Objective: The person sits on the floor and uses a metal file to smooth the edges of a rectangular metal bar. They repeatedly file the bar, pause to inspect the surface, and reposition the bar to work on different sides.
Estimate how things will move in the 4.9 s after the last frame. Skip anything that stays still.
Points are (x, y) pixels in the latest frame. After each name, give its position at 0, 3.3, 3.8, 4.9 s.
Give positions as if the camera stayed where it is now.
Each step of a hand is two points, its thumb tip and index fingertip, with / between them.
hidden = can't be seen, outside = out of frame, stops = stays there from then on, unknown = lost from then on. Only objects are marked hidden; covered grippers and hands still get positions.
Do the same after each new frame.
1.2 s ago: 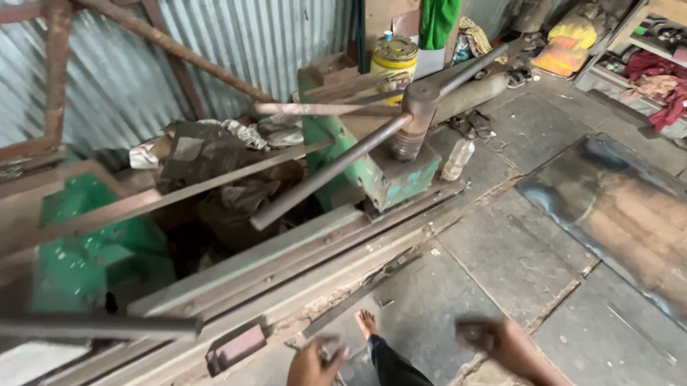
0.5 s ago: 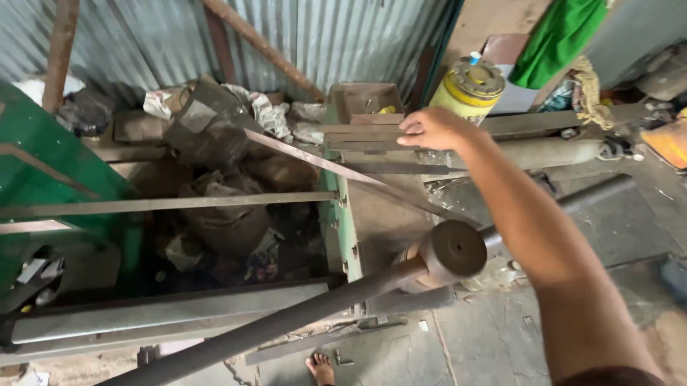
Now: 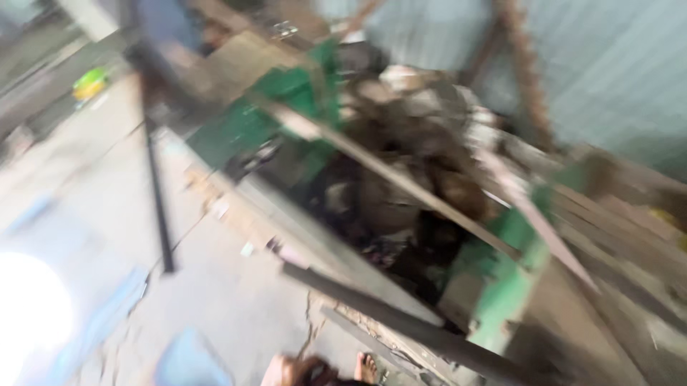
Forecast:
left hand: (338, 364)/(330, 354) outside outside outside

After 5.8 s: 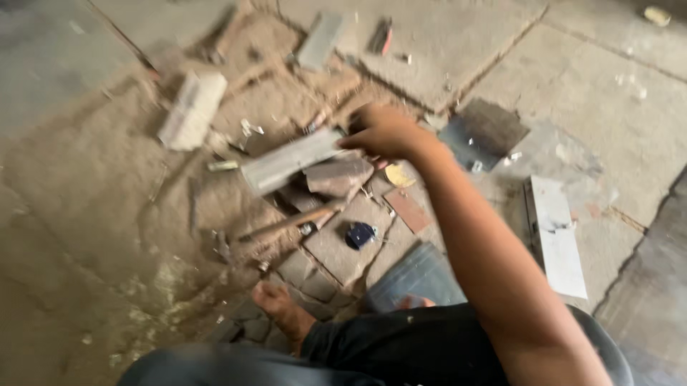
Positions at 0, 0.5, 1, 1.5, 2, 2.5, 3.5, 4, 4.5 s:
hand file with dark handle: (357, 127) (483, 181) (421, 225) (420, 223) (425, 228) (421, 230) (339, 139) (334, 137) (330, 140)
folded sheet-metal bar with slot: (295, 161) (295, 161) (297, 152) (289, 163) (348, 165) (351, 171) (359, 180) stops
left hand: (287, 293)/(289, 288) (144, 329)/(128, 303) (299, 174)/(284, 139) (284, 172)/(273, 158) (336, 174)/(323, 163) (357, 181)/(335, 161) (365, 187)/(340, 180) (362, 186)/(342, 174) (362, 187)/(340, 173)
right hand: (326, 148)/(349, 148) (452, 155)/(459, 159) (393, 207)/(398, 207) (396, 215)/(401, 211) (454, 182)/(433, 206) (445, 182)/(435, 205) (352, 95)/(356, 122) (338, 103)/(345, 126) (343, 107)/(346, 131)

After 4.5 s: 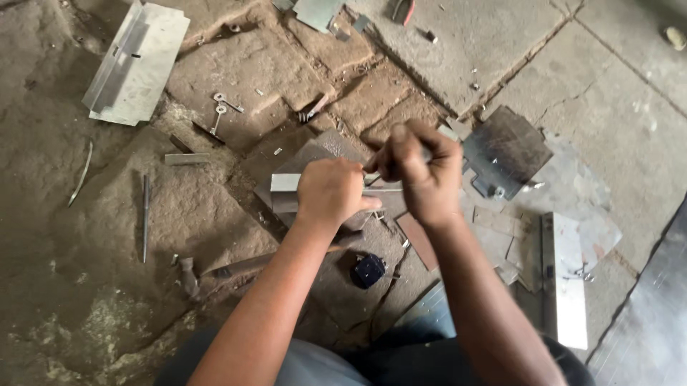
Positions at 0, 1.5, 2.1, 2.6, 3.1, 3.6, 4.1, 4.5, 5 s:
hand file with dark handle: (378, 177) (379, 184) (369, 170) (368, 179) (382, 181) (382, 190) (373, 171) (390, 184) (392, 185)
folded sheet-metal bar with slot: (366, 187) (366, 188) (365, 191) (357, 195) (357, 195) (355, 197) (359, 191) stops
right hand: (411, 137)/(399, 164) (396, 152)/(386, 181) (387, 152)/(368, 168) (370, 164)/(356, 180) (368, 178)/(355, 166) (378, 181)/(365, 168) (374, 166)/(368, 155) (391, 165)/(387, 174) (388, 170)/(379, 181)

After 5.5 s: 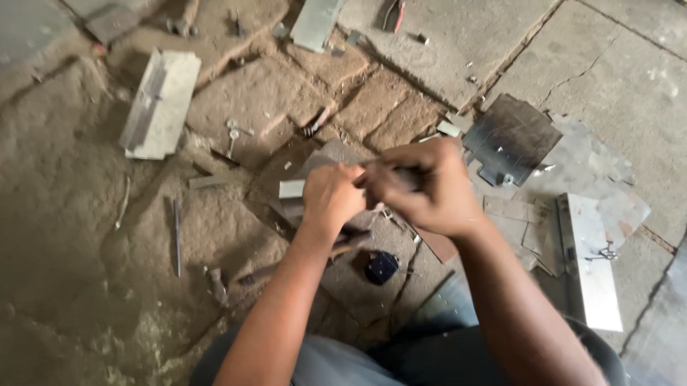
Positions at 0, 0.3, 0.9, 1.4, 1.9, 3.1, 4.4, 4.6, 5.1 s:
hand file with dark handle: (381, 177) (384, 178) (380, 174) (389, 181) (380, 183) (394, 184) (385, 190) (385, 186) (384, 182)
left hand: (378, 201)/(354, 189) (375, 200)/(362, 179) (381, 206)/(363, 186) (381, 205)/(359, 186) (372, 196)/(359, 191) (379, 208)/(356, 188) (384, 197)/(367, 181) (389, 209)/(365, 181) (384, 208)/(364, 181)
right hand: (365, 175)/(365, 182) (365, 173)/(362, 179) (359, 174)/(362, 187) (367, 171)/(364, 179) (365, 181)/(360, 185) (382, 168)/(374, 181) (365, 173)/(363, 189) (364, 175)/(363, 191) (372, 179)/(370, 192)

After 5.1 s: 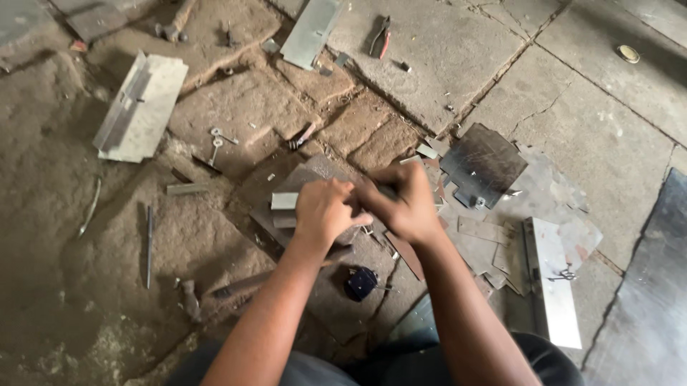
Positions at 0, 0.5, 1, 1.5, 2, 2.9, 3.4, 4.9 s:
hand file with dark handle: (374, 193) (379, 187) (379, 191) (381, 206) (378, 203) (371, 187) (364, 193) (377, 193)
right hand: (363, 189)/(359, 202) (371, 187)/(372, 209) (366, 195)/(364, 207) (367, 197)/(363, 210) (364, 198)/(360, 207) (359, 188)/(356, 201) (353, 190)/(355, 205) (361, 180)/(361, 196)

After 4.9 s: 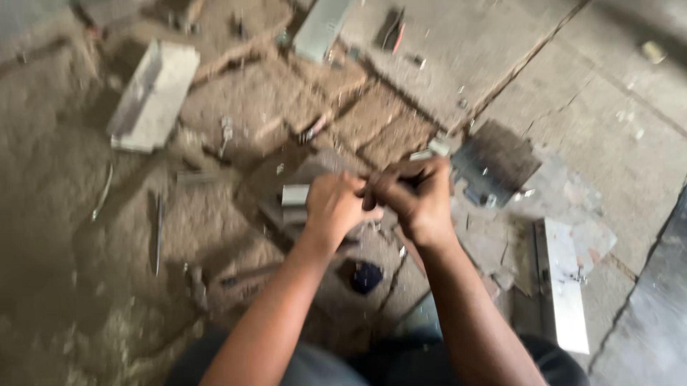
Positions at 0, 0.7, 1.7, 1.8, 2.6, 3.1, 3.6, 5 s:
hand file with dark handle: (389, 187) (387, 178) (383, 190) (384, 185) (380, 186) (372, 184) (387, 188) (402, 198)
right hand: (373, 172)/(372, 189) (384, 174)/(377, 188) (372, 185)/(369, 204) (367, 185)/(368, 204) (366, 184)/(363, 199) (362, 182)/(358, 195) (372, 178)/(366, 190) (391, 182)/(386, 201)

